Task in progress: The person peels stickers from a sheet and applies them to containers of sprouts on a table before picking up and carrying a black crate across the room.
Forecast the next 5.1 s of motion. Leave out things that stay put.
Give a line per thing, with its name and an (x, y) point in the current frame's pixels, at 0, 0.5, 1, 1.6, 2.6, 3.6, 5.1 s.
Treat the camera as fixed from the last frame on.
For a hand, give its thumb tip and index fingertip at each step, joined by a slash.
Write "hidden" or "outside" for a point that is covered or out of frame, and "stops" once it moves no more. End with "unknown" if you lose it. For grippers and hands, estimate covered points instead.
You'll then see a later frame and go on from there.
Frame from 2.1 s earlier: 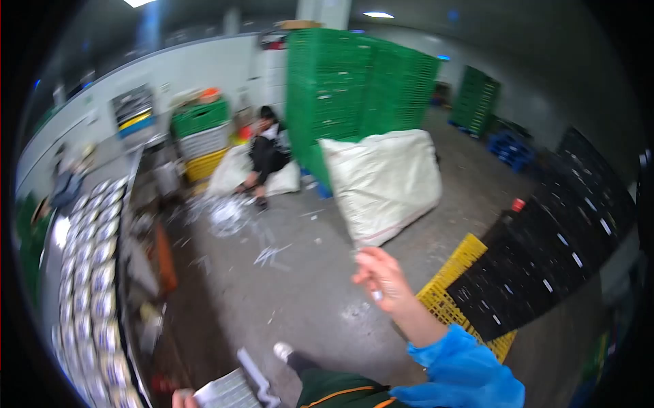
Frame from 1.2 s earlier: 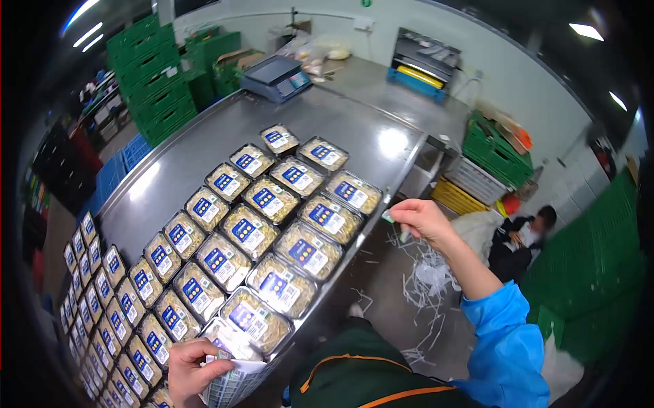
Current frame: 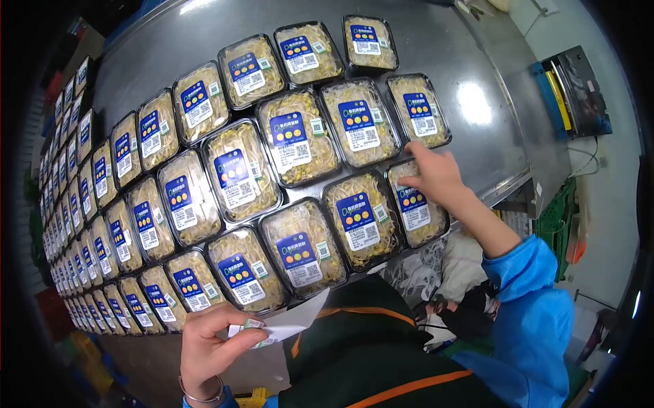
sheet of green QR stickers: (278, 328) (315, 249) (307, 209) (274, 199) (257, 241) (253, 296) (196, 297)
strip of small green stickers: (421, 131) (423, 96) hidden hidden hidden hidden hidden
left hand: (262, 337)/(256, 327) (302, 249)/(295, 243) (300, 210)/(295, 198) (271, 180)/(273, 170) (264, 230)/(253, 204) (256, 258)/(259, 255) (183, 286)/(190, 287)
right hand: (408, 172)/(413, 150) (428, 96)/(430, 89) (407, 58)/(410, 38) (339, 27)/(335, 19) (306, 194)/(284, 171) (295, 244)/(285, 238) (249, 160)/(258, 155)

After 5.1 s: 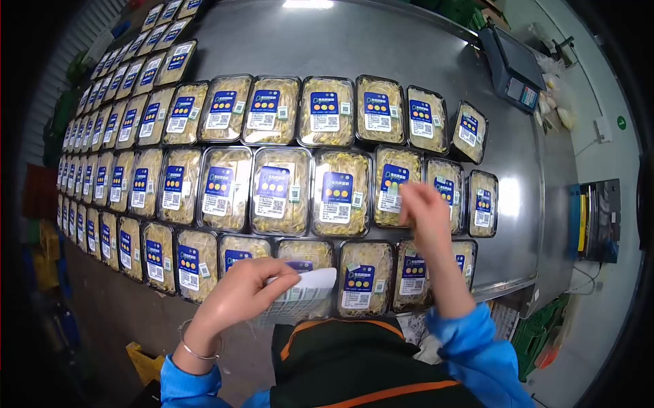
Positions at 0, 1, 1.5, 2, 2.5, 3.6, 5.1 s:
sheet of green QR stickers: (301, 294) (193, 288) (189, 302) (230, 265) (209, 269) (161, 272) (189, 289)
strip of small green stickers: hidden hidden hidden hidden (438, 108) (325, 100) hidden
left hand: (296, 280)/(293, 282) (171, 270)/(174, 254) (180, 268)/(184, 258) (222, 227)/(227, 226) (169, 238)/(177, 230) (135, 258)/(138, 245) (181, 274)/(185, 273)
right hand: (394, 202)/(396, 200) (229, 285)/(232, 261) (183, 275)/(202, 248) (241, 238)/(259, 229) (438, 89)/(438, 104) (318, 85)/(326, 83) (194, 284)/(192, 273)

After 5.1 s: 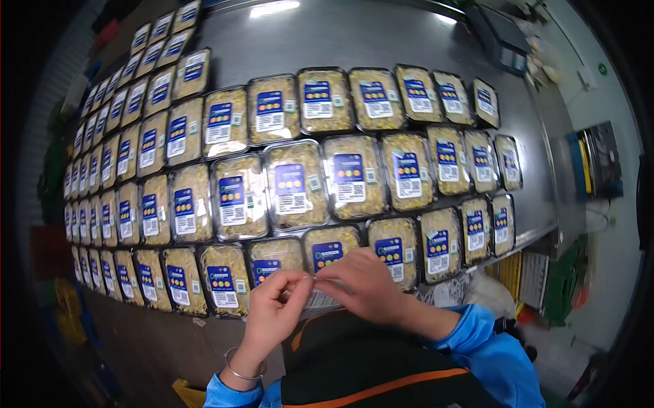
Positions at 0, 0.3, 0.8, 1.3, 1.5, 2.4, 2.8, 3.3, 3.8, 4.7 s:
sheet of green QR stickers: (321, 295) (319, 306) (282, 325) (280, 346) (275, 336) (138, 314) (155, 300) (151, 280) (133, 293) (116, 280)
left hand: (308, 282)/(308, 280) (291, 290)/(295, 287) (261, 336)/(255, 316) (245, 343)/(229, 320) (241, 331)/(237, 323) (132, 286)/(132, 282) (150, 260)/(151, 259) (133, 239)/(134, 245) (114, 263)/(115, 270) (109, 258)/(112, 255)
right hand: (324, 287)/(321, 276) (404, 247)/(405, 248) (321, 317)/(322, 274) (301, 327)/(301, 314) (303, 323)/(302, 313) (138, 286)/(147, 277) (163, 266)/(173, 262) (345, 143)/(356, 152) (274, 161)/(288, 148) (172, 110)/(174, 101)

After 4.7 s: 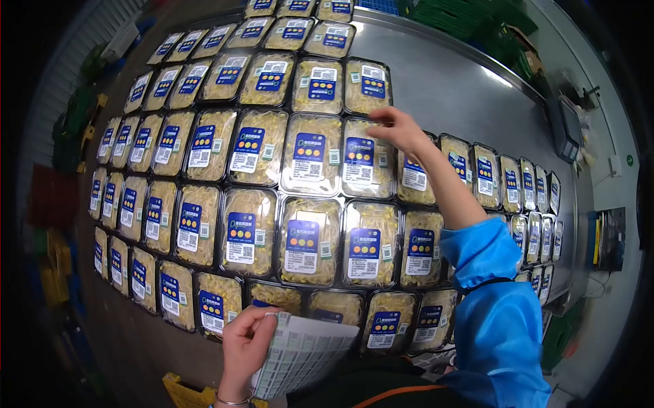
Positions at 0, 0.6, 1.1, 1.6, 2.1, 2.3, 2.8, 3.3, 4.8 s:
sheet of green QR stickers: (301, 353) (316, 343) (342, 357) (371, 375) (393, 377) (388, 382) (373, 387) (361, 383) (351, 373)
left hand: (274, 319)/(278, 314) (299, 324)/(300, 323) (333, 336)/(332, 336) (347, 363)/(351, 350) (353, 353)/(349, 353) (351, 361)/(349, 357) (337, 365)/(337, 359) (328, 369)/(329, 365) (316, 387)/(322, 365)
right hand: (377, 132)/(376, 120) (318, 329)/(309, 315) (349, 348)/(351, 338) (474, 295)/(475, 297) (427, 360)/(428, 343) (418, 374)/(425, 353) (412, 367)/(412, 362) (403, 372)/(404, 364) (403, 370)/(403, 367)

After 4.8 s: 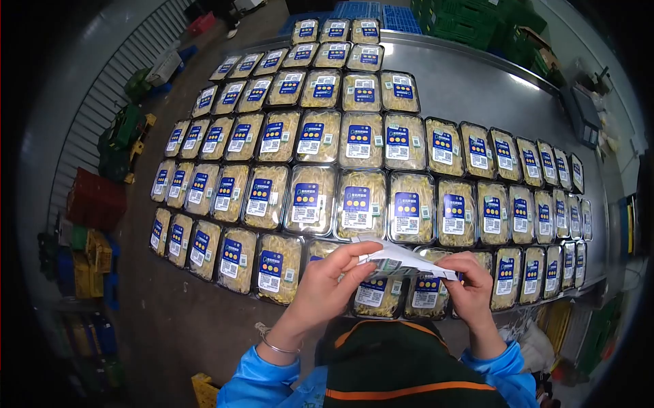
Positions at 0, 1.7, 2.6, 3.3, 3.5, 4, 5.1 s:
sheet of green QR stickers: (399, 262) (402, 271) (396, 304) (388, 291) (375, 286) (306, 302) (255, 321)
left hand: (369, 267)/(375, 244) (367, 253)/(365, 244) (401, 271)/(394, 244) (385, 254)/(385, 232) (363, 246)/(363, 232) (272, 262)/(267, 248) (229, 290)/(228, 281)
right hand: (443, 274)/(442, 265) (440, 281)/(441, 274) (406, 270)/(414, 259) (400, 265)/(408, 261) (417, 237)/(423, 237) (476, 219)/(478, 225) (381, 250)/(384, 235)

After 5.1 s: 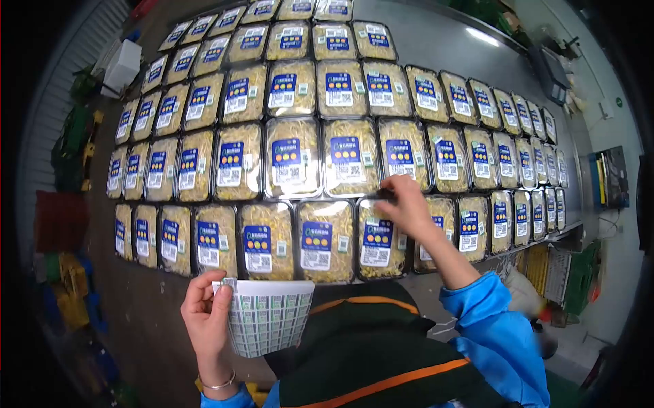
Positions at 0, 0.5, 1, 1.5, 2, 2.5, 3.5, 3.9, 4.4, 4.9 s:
sheet of green QR stickers: (268, 317) (220, 237) (239, 215) (235, 196) (194, 220) (170, 242) (177, 244) (161, 256) (149, 260) (135, 271)
strip of small green stickers: hidden hidden hidden hidden hidden hidden (300, 145) (345, 145) (306, 139) (271, 135)
left hand: (225, 287)/(220, 275) (216, 210)/(222, 207) (234, 171)/(238, 167) (220, 180)/(215, 165) (170, 181)/(174, 172) (152, 202)/(153, 201) (164, 194)/(162, 211) (135, 214)/(138, 227) (123, 219)/(127, 228) (129, 240)/(131, 235)
right hand: (384, 203)/(386, 185) (312, 156)/(314, 148) (357, 70)/(359, 76) (326, 74)/(336, 69) (221, 179)/(232, 157) (156, 175)/(181, 157) (301, 126)/(311, 142) (337, 139)/(354, 154) (243, 231)/(256, 220) (265, 141)/(270, 128)

